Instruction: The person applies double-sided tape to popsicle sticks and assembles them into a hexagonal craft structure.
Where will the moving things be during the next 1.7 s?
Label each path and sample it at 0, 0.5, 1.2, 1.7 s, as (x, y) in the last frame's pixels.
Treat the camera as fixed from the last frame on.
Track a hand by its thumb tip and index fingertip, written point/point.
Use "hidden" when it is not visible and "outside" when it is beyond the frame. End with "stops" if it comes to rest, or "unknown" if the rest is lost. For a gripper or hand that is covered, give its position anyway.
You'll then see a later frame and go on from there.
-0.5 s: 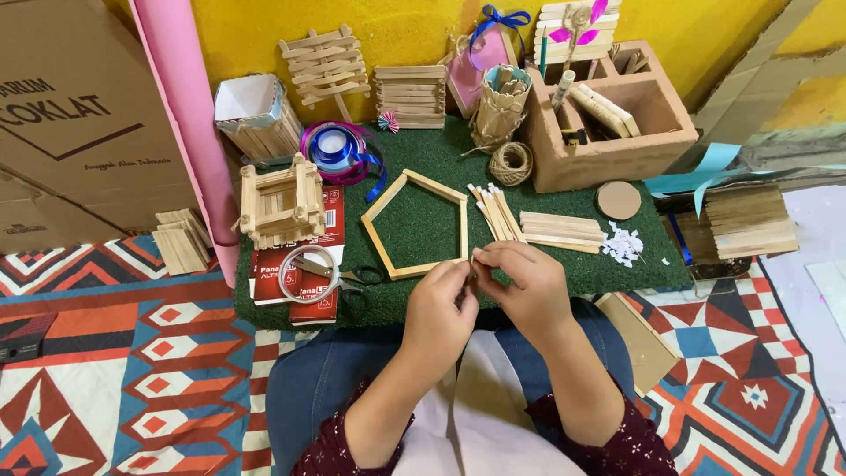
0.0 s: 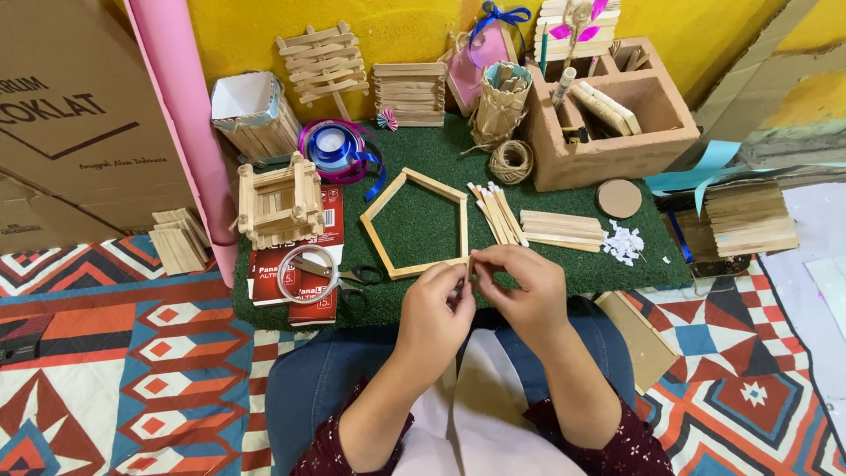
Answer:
popsicle stick with taped ends: (468, 271) (471, 269) (433, 277) (417, 264)
left hand: (467, 290)/(475, 283) (467, 300)/(474, 269) (429, 259)/(431, 251) (404, 252)/(405, 242)
right hand: (477, 264)/(474, 257) (472, 265)/(472, 268) (573, 227)/(570, 227) (631, 229)/(637, 231)

